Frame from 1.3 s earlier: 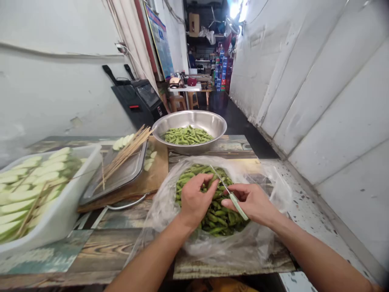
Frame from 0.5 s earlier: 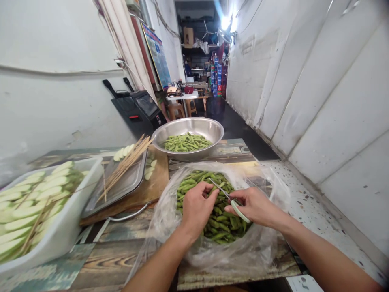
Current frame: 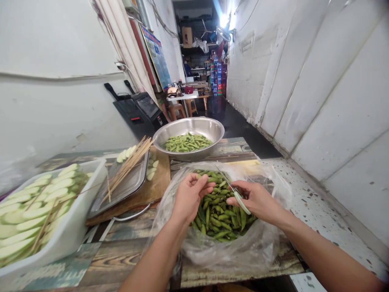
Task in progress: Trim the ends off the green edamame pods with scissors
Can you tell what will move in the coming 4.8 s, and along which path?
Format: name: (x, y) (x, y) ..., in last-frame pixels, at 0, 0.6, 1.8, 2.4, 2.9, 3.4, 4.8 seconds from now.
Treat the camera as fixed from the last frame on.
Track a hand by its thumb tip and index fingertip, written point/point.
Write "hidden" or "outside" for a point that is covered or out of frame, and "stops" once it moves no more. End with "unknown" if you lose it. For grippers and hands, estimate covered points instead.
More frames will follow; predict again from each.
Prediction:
scissors with pale green handle: (234, 191) (231, 198) (235, 188) (231, 201) (230, 204) (231, 199) (233, 192)
handful of edamame pods: (199, 183) (206, 187) hidden (200, 190) (199, 200) (198, 197) (197, 183)
right hand: (227, 200)/(227, 192) (224, 207)/(228, 203) (228, 196)/(229, 190) (227, 214)/(229, 206) (227, 217)/(226, 208) (226, 212)/(228, 205) (228, 199)/(231, 195)

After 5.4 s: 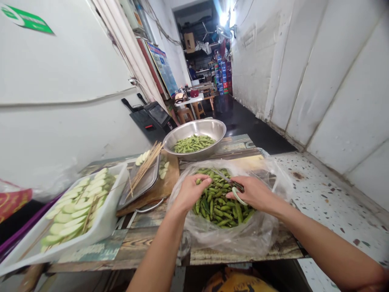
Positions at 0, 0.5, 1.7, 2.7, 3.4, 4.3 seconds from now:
scissors with pale green handle: (233, 187) (231, 195) (230, 194) (232, 188) (232, 185) (231, 194)
handful of edamame pods: (199, 181) (203, 189) (197, 187) (184, 175) hidden (204, 186)
left hand: (213, 180)/(213, 180) (215, 188)/(218, 187) (212, 184)/(207, 185) (198, 174)/(197, 176) (209, 171)/(207, 172) (215, 188)/(211, 192)
right hand: (227, 196)/(230, 189) (225, 205)/(230, 198) (224, 205)/(224, 195) (227, 195)/(231, 194) (226, 193)/(231, 192) (226, 204)/(232, 202)

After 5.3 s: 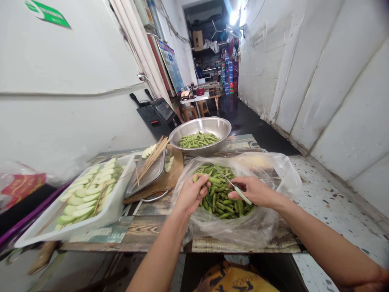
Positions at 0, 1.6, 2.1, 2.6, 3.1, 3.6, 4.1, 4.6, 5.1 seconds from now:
scissors with pale green handle: (235, 187) hidden (249, 151) (239, 152) (251, 158) (253, 222) (284, 203) (267, 204) (251, 163)
clear plastic bag of edamame: (226, 197) hidden (222, 194) (218, 194) (225, 191) (222, 194) (221, 187) stops
handful of edamame pods: (196, 178) (191, 136) hidden hidden hidden hidden hidden hidden hidden
left hand: (211, 176)/(206, 182) (193, 130)/(194, 129) (211, 169)/(212, 162) (198, 164)/(199, 165) (203, 180)/(208, 171) (217, 240)/(223, 230) (222, 239)/(230, 228) (246, 198)/(240, 196) (251, 198)/(251, 198)

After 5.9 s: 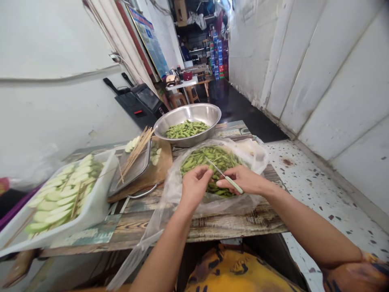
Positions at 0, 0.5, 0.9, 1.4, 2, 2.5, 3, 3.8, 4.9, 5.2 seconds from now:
scissors with pale green handle: (226, 177) (225, 175) (222, 178) (228, 166) (227, 171) (224, 176) (224, 179) (224, 174) (225, 176) (234, 161)
handful of edamame pods: (209, 169) (201, 172) (201, 170) (194, 166) (203, 172) (202, 168) (205, 170) (201, 168) (202, 172) (204, 167)
left hand: (214, 170)/(213, 170) (203, 169)/(198, 171) (204, 167)/(199, 170) (199, 168)/(199, 164) (208, 173)/(209, 172) (210, 167)/(209, 164) (212, 171)/(211, 170) (208, 168)/(205, 167) (206, 166)/(202, 167) (209, 159)/(208, 160)
right hand: (218, 185)/(224, 188) (216, 184)/(224, 188) (213, 186)/(223, 191) (218, 172)/(228, 179) (217, 176)/(227, 182) (217, 185)/(222, 186) (217, 187)/(229, 191) (217, 184)/(225, 186) (217, 183)/(229, 186) (223, 164)/(228, 169)

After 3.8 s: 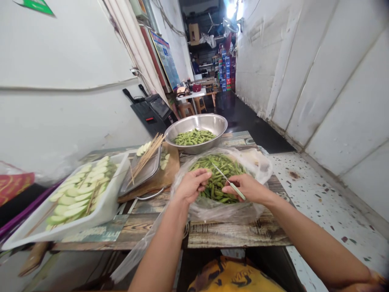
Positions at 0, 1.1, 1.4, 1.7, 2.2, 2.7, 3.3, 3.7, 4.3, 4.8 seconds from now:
scissors with pale green handle: (229, 182) (229, 183) (238, 169) (239, 168) (236, 171) (231, 179) stops
handful of edamame pods: (207, 174) (208, 178) (209, 174) (218, 175) (214, 175) (211, 172) (212, 176) (208, 172) (211, 177) (165, 137)
left hand: (214, 175)/(210, 174) (212, 173)/(208, 173) (214, 166)/(214, 168) (225, 178)/(224, 178) (220, 178)/(221, 176) (217, 168)/(217, 174) (219, 174)/(218, 178) (210, 169)/(208, 174) (214, 173)/(212, 177) (168, 130)/(169, 130)
right hand: (221, 190)/(229, 194) (222, 189)/(233, 194) (228, 172)/(233, 177) (228, 171)/(232, 176) (226, 176)/(230, 180) (223, 185)/(227, 189) (223, 191)/(236, 196) (223, 185)/(231, 191) (220, 191)/(232, 195) (222, 187)/(228, 192)

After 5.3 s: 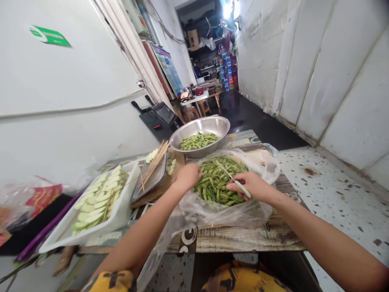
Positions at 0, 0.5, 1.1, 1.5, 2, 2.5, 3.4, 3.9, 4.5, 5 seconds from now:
scissors with pale green handle: (233, 179) (233, 182) (233, 184) (232, 187) (232, 185) (234, 182) (231, 190) (232, 186) stops
handful of edamame pods: hidden (208, 174) (214, 175) (210, 180) (212, 177) (208, 182) (207, 185) (199, 190) (206, 186) (202, 186)
left hand: (202, 171)/(200, 173) (214, 176)/(215, 174) (218, 174)/(219, 176) (216, 174)/(214, 177) (215, 173)/(211, 176) (209, 187)/(214, 179) (215, 185)/(213, 193) (215, 177)/(212, 180) (218, 175)/(211, 177) (214, 172)/(208, 173)
right hand: (226, 188)/(232, 191) (225, 190)/(233, 193) (223, 192)/(231, 196) (224, 195)/(237, 199) (223, 192)/(237, 199) (225, 187)/(235, 193) (224, 200)/(234, 203) (224, 193)/(235, 199) (223, 193)/(235, 202) (223, 192)/(237, 197)

